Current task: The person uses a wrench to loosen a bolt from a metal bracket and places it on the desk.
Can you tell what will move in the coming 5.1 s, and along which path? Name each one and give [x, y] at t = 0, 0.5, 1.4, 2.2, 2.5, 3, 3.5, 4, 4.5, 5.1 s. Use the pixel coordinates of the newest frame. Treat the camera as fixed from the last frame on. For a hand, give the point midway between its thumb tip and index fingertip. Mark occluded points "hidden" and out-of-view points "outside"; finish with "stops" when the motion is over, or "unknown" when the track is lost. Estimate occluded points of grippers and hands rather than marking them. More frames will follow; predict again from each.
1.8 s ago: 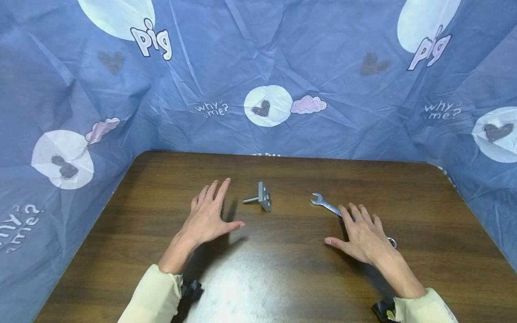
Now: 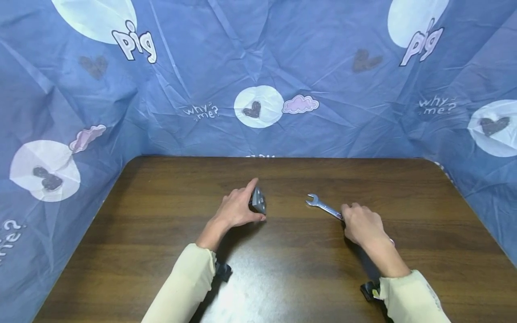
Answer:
silver combination wrench: [347, 218] [347, 218] [347, 214] [337, 204] [329, 202] [313, 201] [299, 204] [303, 206] [314, 214] [310, 228]
square metal bracket with holes: [258, 200] [258, 200] [260, 199] [255, 198] [255, 194] [252, 187] [251, 187] [257, 194] [268, 222] [267, 253]
steel hex bolt: [260, 200] [261, 200] [262, 199] [259, 197] [257, 193] [254, 186] [253, 184] [260, 192] [269, 219] [269, 252]
left hand: [259, 196] [258, 198] [259, 201] [256, 198] [257, 194] [254, 188] [254, 186] [260, 193] [268, 224] [265, 252]
right hand: [342, 218] [342, 218] [336, 214] [316, 201] [308, 197] [293, 196] [281, 199] [284, 201] [296, 216] [293, 233]

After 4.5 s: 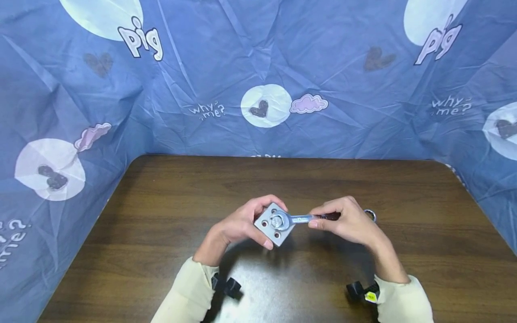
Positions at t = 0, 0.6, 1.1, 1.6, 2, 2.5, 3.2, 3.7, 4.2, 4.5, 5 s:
silver combination wrench: [322, 217] [318, 232] [332, 207] [319, 207] [313, 209] [320, 210] [325, 225] [319, 244] [341, 214] [334, 206] [321, 211]
square metal bracket with holes: [275, 224] [274, 257] [273, 211] [263, 193] [261, 192] [272, 202] [281, 242] [277, 281] [278, 237] [271, 201] [266, 193]
steel hex bolt: [276, 222] [275, 255] [275, 210] [267, 191] [265, 190] [275, 201] [283, 239] [279, 281] [279, 236] [273, 198] [267, 191]
left hand: [275, 226] [272, 255] [275, 214] [266, 192] [266, 192] [274, 202] [280, 243] [275, 278] [278, 238] [273, 202] [268, 194]
right hand: [303, 218] [300, 236] [314, 207] [300, 203] [293, 203] [299, 207] [306, 230] [303, 255] [322, 216] [313, 203] [301, 207]

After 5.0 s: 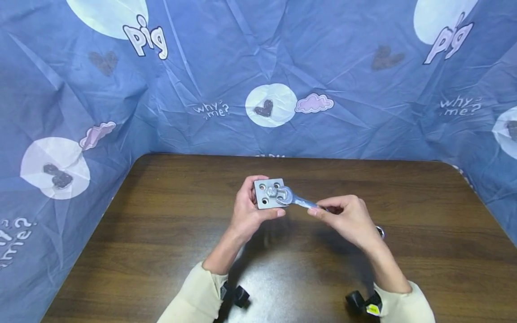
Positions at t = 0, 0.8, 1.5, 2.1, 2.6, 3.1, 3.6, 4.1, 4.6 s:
silver combination wrench: [326, 212] [331, 217] [333, 237] [329, 245] [355, 217] [374, 210] stops
square metal bracket with holes: [270, 194] [283, 217] [289, 264] [288, 280] [281, 240] [276, 230] stops
steel hex bolt: [271, 191] [286, 214] [290, 263] [290, 280] [283, 239] [278, 228] stops
left hand: [272, 194] [285, 217] [285, 263] [284, 278] [280, 242] [275, 231] stops
right hand: [305, 208] [310, 216] [312, 246] [311, 256] [334, 218] [351, 204] [351, 210] stops

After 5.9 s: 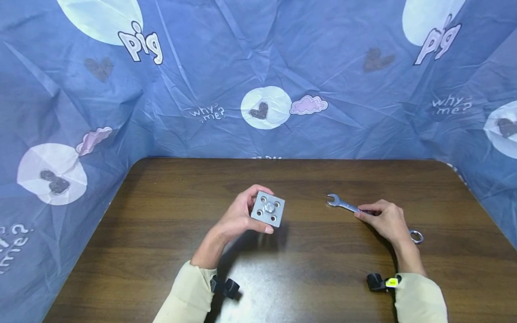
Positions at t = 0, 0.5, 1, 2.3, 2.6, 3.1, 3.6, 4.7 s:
square metal bracket with holes: [267, 209] [266, 202] [269, 198] [275, 202] stops
steel hex bolt: [270, 207] [268, 200] [272, 196] [278, 200] [279, 203] [280, 206] hidden [279, 202]
left hand: [269, 210] [267, 202] [271, 197] [279, 201] stops
right hand: [351, 208] [351, 199] [297, 188] [273, 198] [274, 200] [274, 206] [274, 206] [275, 200]

